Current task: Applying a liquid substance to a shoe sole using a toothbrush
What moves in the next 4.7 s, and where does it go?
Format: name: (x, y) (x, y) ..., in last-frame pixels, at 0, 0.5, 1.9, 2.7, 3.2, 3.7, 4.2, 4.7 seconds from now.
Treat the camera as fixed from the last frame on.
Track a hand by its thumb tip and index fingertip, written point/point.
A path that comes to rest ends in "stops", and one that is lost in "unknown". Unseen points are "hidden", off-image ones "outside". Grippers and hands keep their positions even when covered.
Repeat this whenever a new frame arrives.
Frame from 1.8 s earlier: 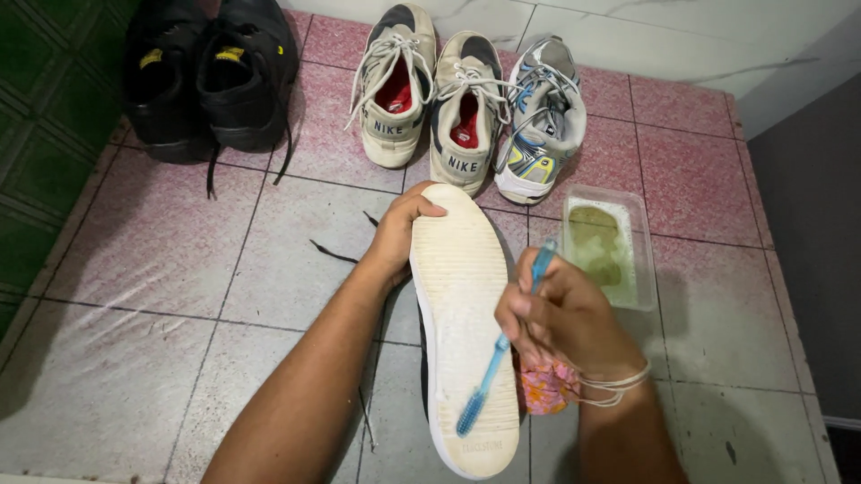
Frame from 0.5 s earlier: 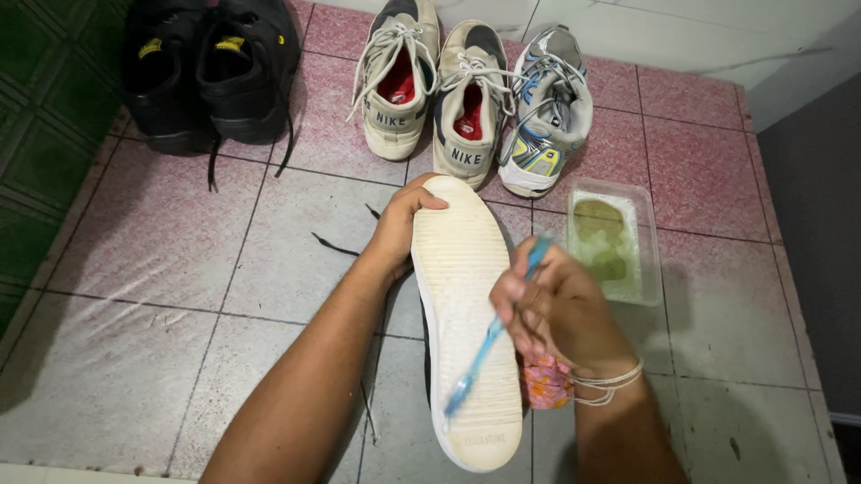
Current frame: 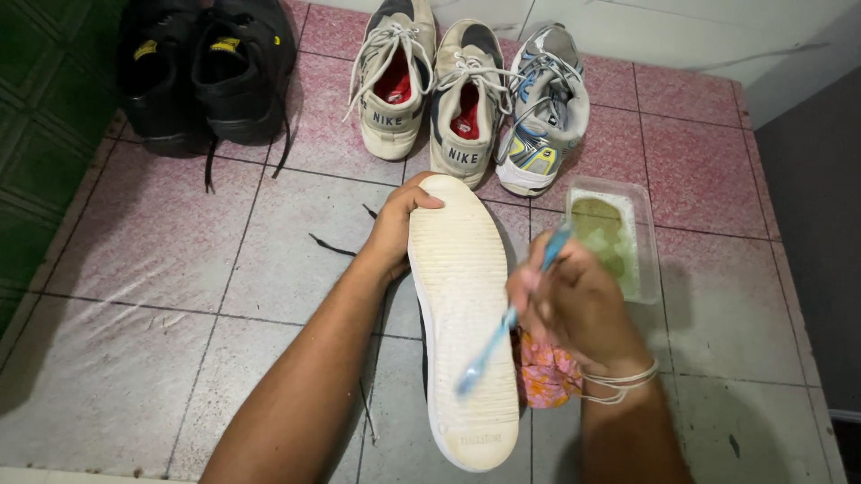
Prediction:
blue toothbrush: (511, 313) (506, 318) (524, 321) (677, 236) (663, 228) (660, 222) (611, 233) (656, 242)
right hand: (525, 271)/(531, 263) (518, 274)/(526, 267) (533, 288)/(536, 266) (694, 242)/(719, 240) (679, 223)/(692, 222) (662, 216)/(683, 217) (602, 246)/(594, 245) (652, 238)/(645, 243)

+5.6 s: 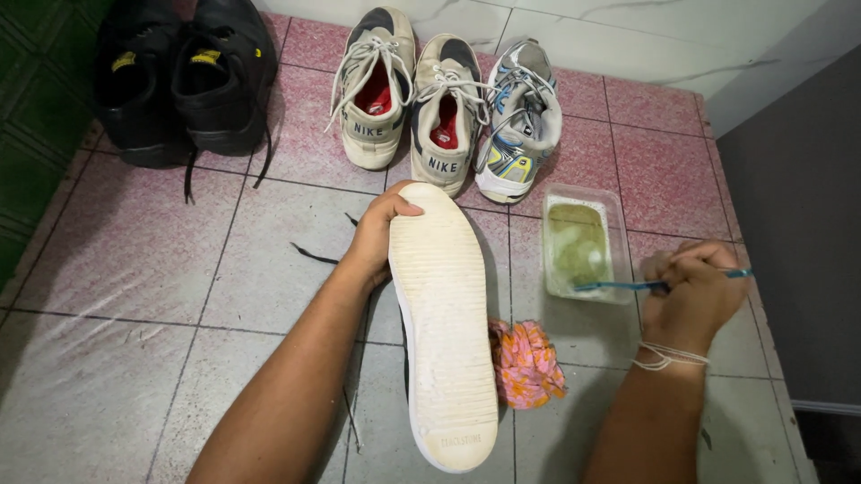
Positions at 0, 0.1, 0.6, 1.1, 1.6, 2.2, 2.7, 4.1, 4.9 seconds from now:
blue toothbrush: (659, 282) (647, 277) (630, 246) (623, 231) (640, 236) (661, 256) (646, 243) (636, 240) (650, 240)
right hand: (661, 274)/(684, 279) (651, 270)/(669, 270) (636, 238)/(644, 235) (625, 221)/(637, 225) (650, 220)/(652, 235) (686, 240)/(687, 250) (664, 221)/(665, 235) (661, 223)/(668, 240) (679, 227)/(678, 243)

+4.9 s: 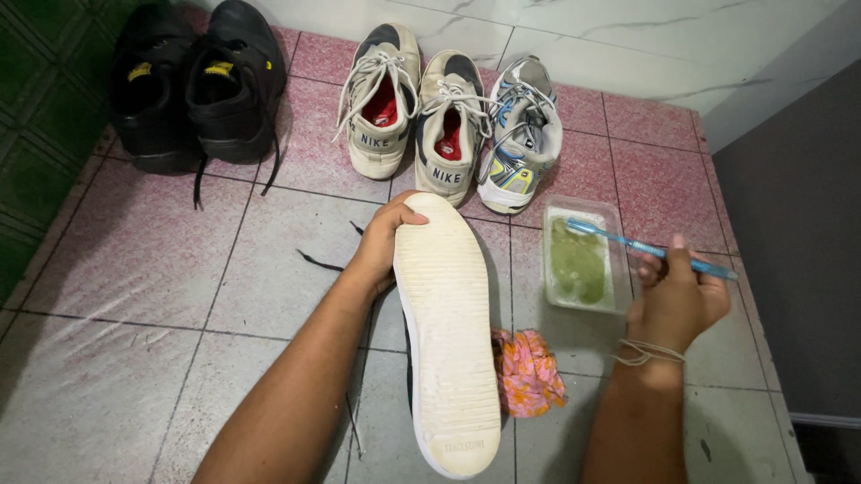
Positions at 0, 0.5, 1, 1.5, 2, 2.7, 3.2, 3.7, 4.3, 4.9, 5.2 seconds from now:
blue toothbrush: (648, 250) (546, 258) (518, 263) (538, 264) (555, 265) (557, 273) (526, 274) (556, 269) (536, 280) (517, 280) (509, 277)
right hand: (677, 238)/(676, 253) (570, 232)/(573, 245) (536, 237)/(544, 247) (555, 240)/(563, 246) (570, 242)/(579, 249) (572, 246)/(585, 253) (541, 243)/(556, 238) (573, 238)/(591, 243) (548, 247)/(570, 252) (535, 249)/(554, 253) (525, 246)/(545, 253)

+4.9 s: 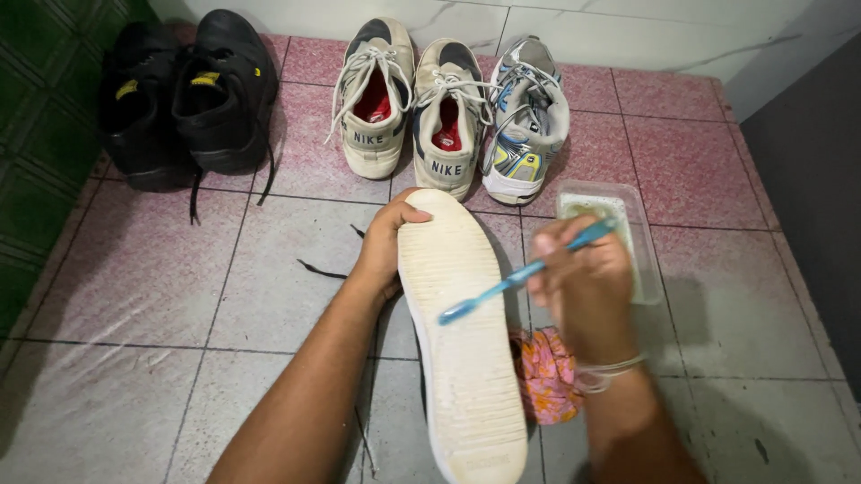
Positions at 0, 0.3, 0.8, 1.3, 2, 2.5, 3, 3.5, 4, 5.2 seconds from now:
blue toothbrush: (526, 273) (518, 271) (579, 265) (555, 273) (578, 268) (569, 275) (549, 285) (550, 291) (571, 290) (571, 299)
right hand: (544, 237)/(566, 240) (532, 235)/(556, 241) (594, 226)/(621, 233) (567, 233)/(593, 240) (593, 231)/(615, 233) (579, 232)/(605, 237) (555, 241)/(583, 243) (558, 248)/(582, 252) (574, 247)/(603, 244) (575, 254)/(602, 253)

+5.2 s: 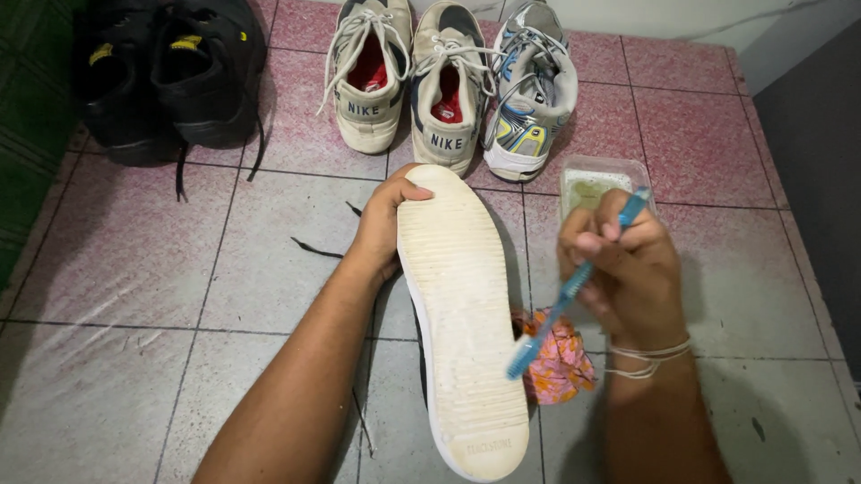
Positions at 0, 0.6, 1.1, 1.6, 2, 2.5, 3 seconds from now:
blue toothbrush: (577, 281) (566, 292) (553, 302) (549, 307) (543, 244) (525, 257) (532, 256)
right hand: (583, 234)/(611, 233) (568, 249)/(592, 241) (553, 258)/(577, 251) (552, 265)/(575, 258) (561, 207)/(582, 214) (546, 212)/(559, 223) (553, 211)/(568, 220)

